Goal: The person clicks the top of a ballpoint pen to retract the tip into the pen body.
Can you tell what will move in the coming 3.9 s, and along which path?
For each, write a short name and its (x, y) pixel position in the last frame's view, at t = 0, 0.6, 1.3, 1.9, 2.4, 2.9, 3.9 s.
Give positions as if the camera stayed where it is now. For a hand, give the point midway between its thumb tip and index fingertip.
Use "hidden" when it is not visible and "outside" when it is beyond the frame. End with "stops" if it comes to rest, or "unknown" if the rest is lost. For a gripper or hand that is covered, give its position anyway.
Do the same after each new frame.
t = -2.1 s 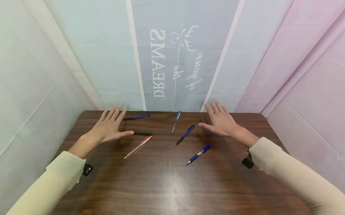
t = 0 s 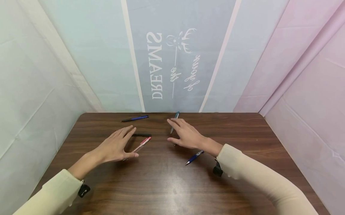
left hand: (138, 142) (139, 146) (137, 150) (136, 152) (135, 154) stops
right hand: (170, 130) (161, 133) (154, 137) (150, 140) (149, 142) (149, 144) (150, 141)

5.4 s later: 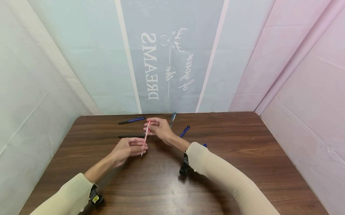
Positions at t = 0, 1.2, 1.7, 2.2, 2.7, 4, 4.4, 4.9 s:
clear red pen: (146, 139) (147, 139) (147, 139) (147, 140) (145, 139) (132, 148) (129, 151) (127, 154)
left hand: (146, 146) (149, 144) (149, 144) (149, 144) (146, 146) (135, 155) (131, 157) (126, 160)
right hand: (148, 124) (148, 126) (148, 126) (148, 126) (145, 127) (133, 136) (130, 138) (129, 141)

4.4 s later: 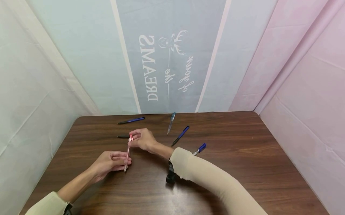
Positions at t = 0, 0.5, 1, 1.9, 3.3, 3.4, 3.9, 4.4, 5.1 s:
clear red pen: (128, 153) (126, 156) (125, 157) (125, 160) stops
black pen: (124, 137) (124, 137) (124, 137) (124, 137) (124, 137) (124, 137) (124, 137) (124, 137) (133, 140)
left hand: (130, 160) (125, 163) (127, 165) (126, 165) (122, 143) (123, 141) (125, 137) stops
right hand: (129, 141) (128, 144) (127, 145) (127, 147) (140, 137) (141, 137) (143, 138) stops

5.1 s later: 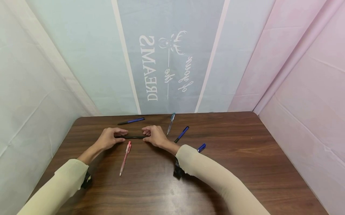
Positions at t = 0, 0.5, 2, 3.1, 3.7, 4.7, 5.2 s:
black pen: (133, 137) (133, 139) (137, 134) (146, 140) (148, 143) (149, 146) (150, 152)
left hand: (127, 137) (127, 137) (130, 137) (146, 142) (149, 142) (149, 144) (150, 145)
right hand: (143, 135) (143, 136) (146, 124) (146, 120) (145, 123) (146, 125) (146, 127)

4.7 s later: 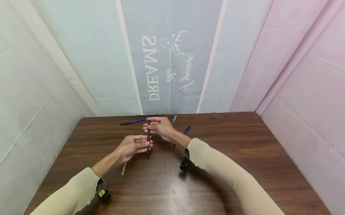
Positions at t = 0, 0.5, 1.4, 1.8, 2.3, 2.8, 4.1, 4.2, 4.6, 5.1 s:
black pen: (149, 137) (148, 138) (146, 139) (144, 142) (143, 147) (140, 151) (139, 157) stops
left hand: (151, 142) (151, 143) (147, 147) (146, 150) (144, 154) (142, 158) (141, 164) stops
right hand: (148, 123) (148, 125) (146, 127) (144, 130) (143, 133) (142, 137) (141, 145) stops

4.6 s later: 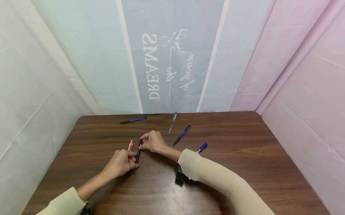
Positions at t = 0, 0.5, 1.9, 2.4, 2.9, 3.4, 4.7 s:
left hand: (138, 163) (137, 162) (131, 132) (127, 124) (126, 120) (126, 119) (128, 123)
right hand: (141, 145) (141, 145) (146, 128) (146, 122) stops

